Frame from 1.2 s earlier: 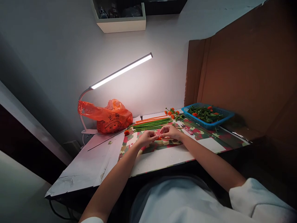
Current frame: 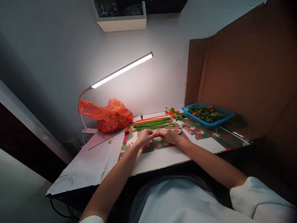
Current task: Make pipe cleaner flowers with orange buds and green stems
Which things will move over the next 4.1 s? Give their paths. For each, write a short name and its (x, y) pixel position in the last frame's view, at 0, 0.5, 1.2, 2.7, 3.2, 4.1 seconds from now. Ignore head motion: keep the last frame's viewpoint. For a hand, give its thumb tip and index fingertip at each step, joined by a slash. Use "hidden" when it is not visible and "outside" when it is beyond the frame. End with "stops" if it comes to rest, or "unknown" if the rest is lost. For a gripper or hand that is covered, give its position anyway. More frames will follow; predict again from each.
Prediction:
orange pipe cleaner: (156, 133) (155, 132) (158, 133) (150, 128) (152, 130) (153, 129)
left hand: (159, 133)/(153, 138) (159, 132)/(152, 137) (159, 132)/(153, 137) (142, 119)/(148, 117) (145, 120)/(148, 119) (145, 121)/(149, 120)
right hand: (161, 135)/(161, 138) (160, 134)/(158, 135) (161, 134)/(160, 136) (153, 140)/(157, 136) (156, 141)/(158, 138) (156, 141)/(160, 140)

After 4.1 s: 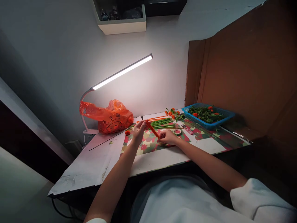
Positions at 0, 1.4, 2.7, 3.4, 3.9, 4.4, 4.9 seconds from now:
left hand: (146, 121)/(149, 121) (140, 120)/(141, 120) (143, 121)/(144, 121) (142, 121)/(143, 120) (146, 122)/(147, 123) (147, 123)/(146, 127) (150, 125)/(151, 123)
right hand: (156, 142)/(160, 141) (159, 129)/(159, 132) (160, 128)/(162, 133) (160, 127)/(161, 131) (159, 132)/(159, 136) stops

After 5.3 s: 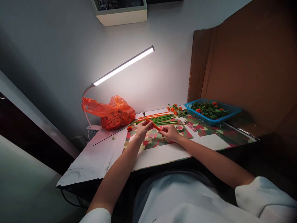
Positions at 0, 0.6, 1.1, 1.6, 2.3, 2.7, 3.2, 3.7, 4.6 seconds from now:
left hand: (153, 122)/(152, 122) (158, 127)/(161, 124) (160, 127)/(161, 128) (157, 126)/(160, 122) (160, 126)/(159, 126) (160, 127)/(158, 127) (161, 128)/(162, 127) (161, 128)/(162, 127) (159, 127)/(159, 127)
right hand: (157, 132)/(162, 135) (159, 127)/(160, 131) (159, 126)/(160, 131) (159, 127)/(160, 131) (159, 126)/(160, 131) (159, 128)/(158, 132) (161, 127)/(161, 132) stops

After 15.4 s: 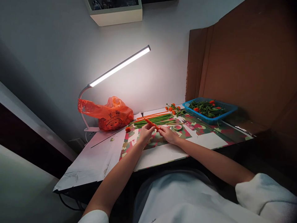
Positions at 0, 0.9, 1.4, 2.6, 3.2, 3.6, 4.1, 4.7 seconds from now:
left hand: (155, 127)/(155, 127) (155, 128)/(156, 126) (157, 126)/(157, 126) (154, 123)/(153, 119) (154, 123)/(153, 122) (152, 122)/(153, 123) (155, 125)/(155, 127) (148, 124)/(148, 122)

